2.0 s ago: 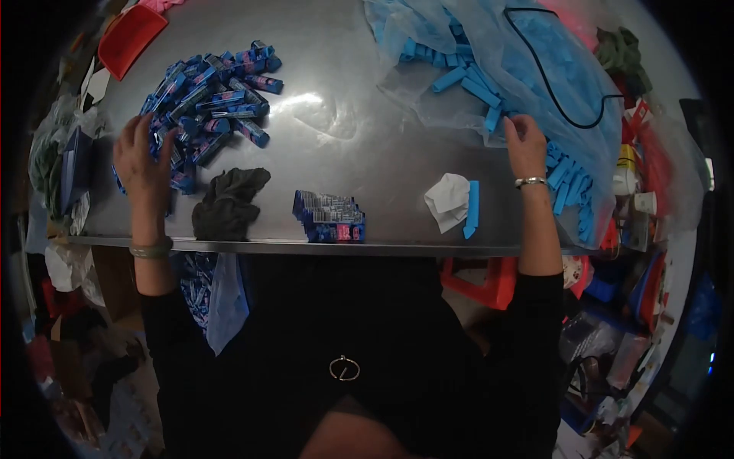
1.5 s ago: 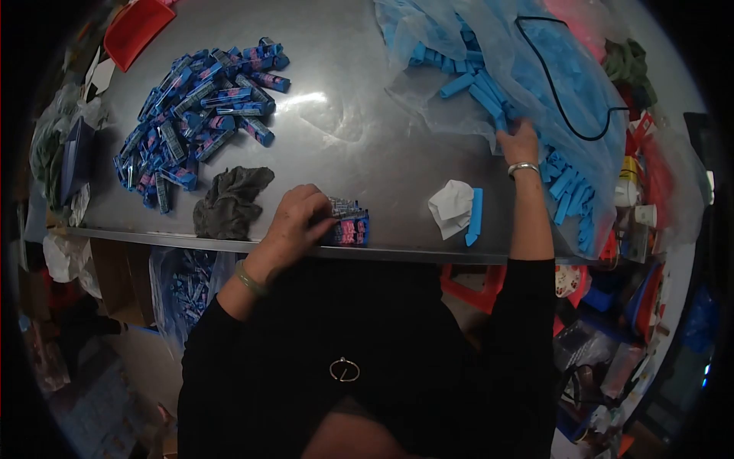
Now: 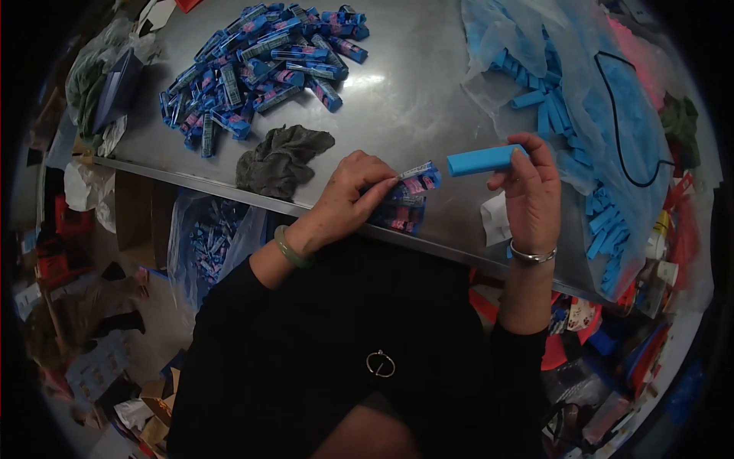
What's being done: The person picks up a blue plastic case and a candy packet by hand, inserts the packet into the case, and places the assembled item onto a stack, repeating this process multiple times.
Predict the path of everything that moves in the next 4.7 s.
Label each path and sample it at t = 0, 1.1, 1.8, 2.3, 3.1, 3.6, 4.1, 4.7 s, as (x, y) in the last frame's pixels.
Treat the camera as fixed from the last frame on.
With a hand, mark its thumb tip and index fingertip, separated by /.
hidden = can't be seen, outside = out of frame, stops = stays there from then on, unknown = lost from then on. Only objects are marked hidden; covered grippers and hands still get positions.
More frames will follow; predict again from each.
blue plastic case: (484, 160) (411, 183) (400, 196) (398, 194) (261, 61) hidden hidden hidden
printed candy wrapper sleeve: (415, 180) (407, 187) (399, 195) (397, 194) (261, 61) hidden hidden hidden
blue plastic case: (528, 100) (528, 100) (528, 100) (528, 100) (528, 100) (524, 102) (490, 149) (457, 161)
left hand: (392, 184)/(394, 183) (411, 184)/(422, 185) (401, 185)/(418, 183) (397, 187)/(417, 183) (270, 68)/(269, 60) (382, 194)/(384, 171) (389, 199)/(391, 196) (388, 190)/(392, 184)
right hand: (518, 150)/(513, 139) (407, 217)/(428, 154) (393, 229)/(414, 158) (395, 227)/(414, 163) (513, 118)/(513, 90) (539, 103)/(532, 94) (505, 158)/(507, 142) (498, 145)/(484, 135)

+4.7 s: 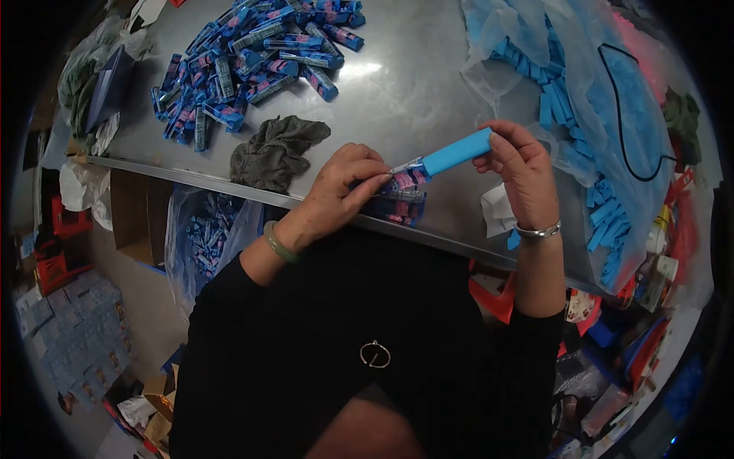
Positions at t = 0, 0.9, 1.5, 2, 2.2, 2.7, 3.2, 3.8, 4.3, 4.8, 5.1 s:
blue plastic case: (458, 151) (412, 161) (409, 168) (404, 170) (397, 164) hidden hidden hidden hidden hidden hidden
blue plastic case: (545, 109) (545, 109) (545, 109) (545, 109) (545, 109) (545, 109) (546, 108) (506, 115) (455, 146) (430, 152) (416, 147)
printed candy wrapper sleeve: hidden hidden hidden hidden hidden hidden (405, 188) (407, 171) (402, 173) (409, 164) (398, 155)
left hand: (385, 181)/(390, 175) (402, 181)/(405, 162) (406, 175)/(418, 168) (402, 174)/(412, 164) (396, 173)/(408, 160) (192, 56)/(182, 42) (391, 195)/(393, 183) (387, 176)/(392, 169) (390, 177)/(393, 172) (403, 176)/(410, 166) (400, 170)/(400, 148)
right hand: (500, 136)/(485, 124) (442, 157)/(444, 143) (402, 204)/(429, 136) (397, 211)/(425, 138) (408, 212)/(457, 121) (560, 130)/(564, 125) (539, 121)/(553, 116) (539, 127)/(533, 111) (487, 139)/(479, 125) (457, 153)/(450, 129) (448, 141)/(450, 135)

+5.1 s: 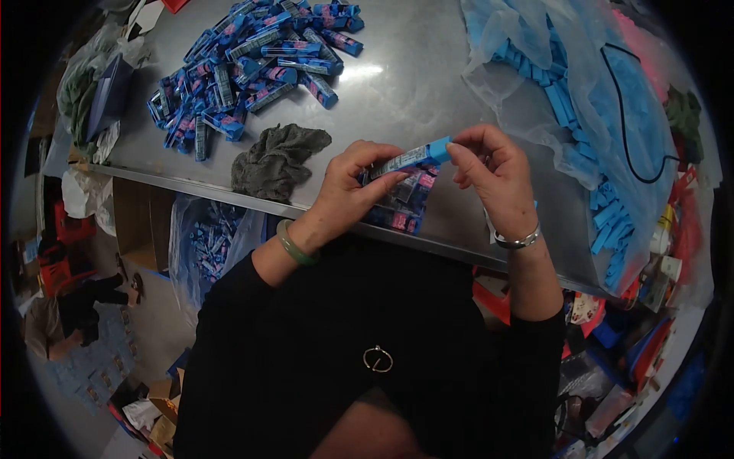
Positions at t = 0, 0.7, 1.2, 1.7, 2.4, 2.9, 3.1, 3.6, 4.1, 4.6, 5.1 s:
blue plastic case: (417, 157) (414, 171) (409, 175) (407, 180) (400, 150) hidden hidden hidden hidden hidden hidden
printed candy wrapper sleeve: (399, 164) (413, 174) (409, 176) (408, 181) (400, 151) hidden hidden hidden hidden hidden hidden
blue plastic case: hidden hidden hidden hidden hidden hidden hidden hidden (530, 89) (485, 132) (458, 140)
printed candy wrapper sleeve: hidden hidden hidden hidden (420, 177) (420, 177) (420, 177) (428, 183) (422, 158) stops
left hand: (402, 179)/(402, 156) (404, 174)/(418, 172) (397, 175)/(417, 172) (399, 182)/(418, 180) (379, 148)/(395, 146) (262, 54)/(254, 35) (383, 155)/(371, 143) (414, 180)/(408, 176) (412, 162)/(412, 161) (404, 166)/(407, 163) (407, 167)/(414, 162)
right hand: (450, 150)/(452, 143) (406, 207)/(434, 135) (402, 211)/(439, 134) (402, 213)/(428, 147) (408, 193)/(442, 120) (522, 75)/(529, 64) (525, 73)/(523, 53) (530, 73)/(520, 61) (535, 97)/(541, 79) (529, 122)/(511, 109) (483, 134)/(478, 116)

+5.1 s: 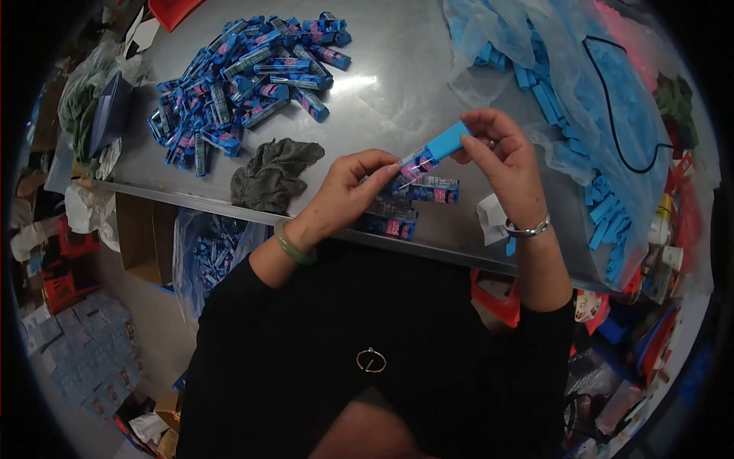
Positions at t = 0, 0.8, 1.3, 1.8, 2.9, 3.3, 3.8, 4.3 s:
blue plastic case: (442, 145) (406, 165) (222, 55) hidden hidden hidden hidden hidden
printed candy wrapper sleeve: (411, 169) (405, 165) (223, 54) hidden hidden hidden hidden hidden
blue plastic case: hidden hidden hidden (540, 92) (530, 128) (503, 148) (478, 137) (441, 152)
printed candy wrapper sleeve: (434, 189) (434, 189) (434, 189) (434, 189) (444, 192) (441, 174) (425, 171) (423, 167)
left hand: (395, 174)/(402, 169) (398, 174)/(410, 166) (220, 77)/(209, 61) (405, 166)/(403, 148) (430, 190)/(432, 184) (427, 175)/(424, 174) (407, 177)/(410, 178) (415, 180)/(422, 176)
right hand: (466, 137)/(460, 120) (397, 205)/(422, 126) (555, 133)/(559, 119) (539, 100)/(543, 94) (542, 127)/(544, 112) (526, 148)/(521, 130) (520, 127)/(503, 114) (463, 152)/(464, 124)

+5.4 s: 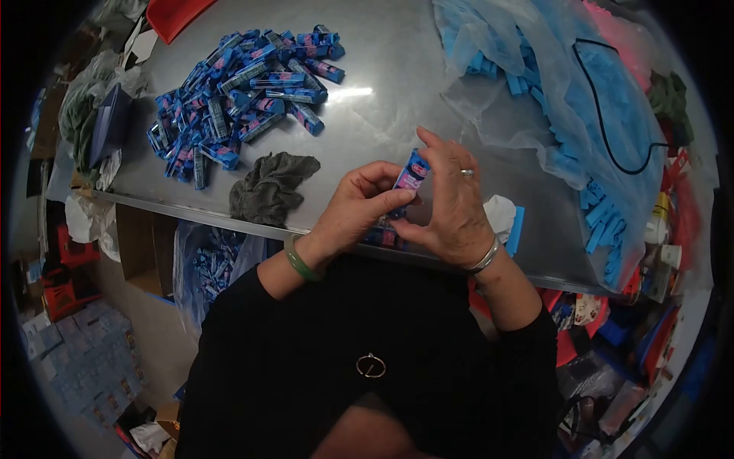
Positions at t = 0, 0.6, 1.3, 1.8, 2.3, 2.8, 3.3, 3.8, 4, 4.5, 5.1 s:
blue plastic case: (408, 181) (408, 166) hidden hidden hidden hidden hidden hidden hidden hidden hidden
printed candy wrapper sleeve: (408, 181) (408, 165) hidden hidden hidden hidden hidden hidden hidden hidden hidden
blue plastic case: hidden hidden (511, 80) (504, 90) (494, 131) (433, 157) (411, 178) (397, 183) (393, 181) (389, 194) (386, 192)
printed candy wrapper sleeve: hidden hidden hidden (388, 208) (394, 203) (388, 191) (383, 192) (393, 187) (391, 185) (389, 194) (386, 192)
left hand: (407, 192)/(413, 181) (403, 179)/(408, 168) (348, 177)/(345, 160) (376, 222)/(376, 213) (371, 208)/(373, 202) (370, 197)/(373, 193) (388, 197)/(393, 186) (393, 191)/(405, 190) (390, 183)/(402, 184) (388, 187)/(405, 187) (388, 192)/(398, 180)
right hand: (403, 218)/(422, 150) (455, 186)/(478, 117) (509, 84)/(519, 81) (506, 102)/(514, 89) (496, 129)/(501, 106) (464, 138)/(455, 124) (421, 162)/(428, 144) (407, 200)/(417, 157) (390, 220)/(404, 154) (389, 225)/(401, 153) (386, 229)/(404, 155)

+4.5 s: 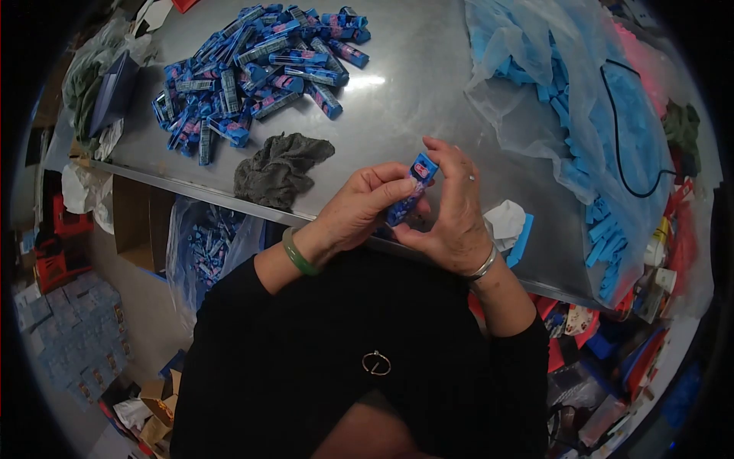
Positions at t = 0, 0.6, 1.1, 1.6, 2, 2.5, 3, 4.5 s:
blue plastic case: (412, 189) (409, 187) (409, 183) (219, 25) hidden hidden hidden hidden
printed candy wrapper sleeve: (412, 189) (409, 187) (409, 183) (219, 25) hidden hidden hidden hidden
blue plastic case: hidden hidden hidden hidden hidden hidden (523, 118) (416, 193)
printed candy wrapper sleeve: hidden hidden hidden hidden hidden (402, 206) (408, 205) (415, 195)
left hand: (412, 182)/(428, 184) (411, 187)/(422, 176) (414, 181)/(424, 172) (231, 28)/(223, 13) (393, 208)/(396, 189) (395, 215)/(396, 203) (394, 201)/(395, 198) (418, 176)/(440, 184)
right hand: (406, 220)/(431, 150) (402, 224)/(434, 152) (400, 219)/(428, 151) (528, 92)/(528, 72) (529, 91)/(521, 77) (535, 104)/(528, 90) (529, 125)/(534, 102) (410, 223)/(433, 156)

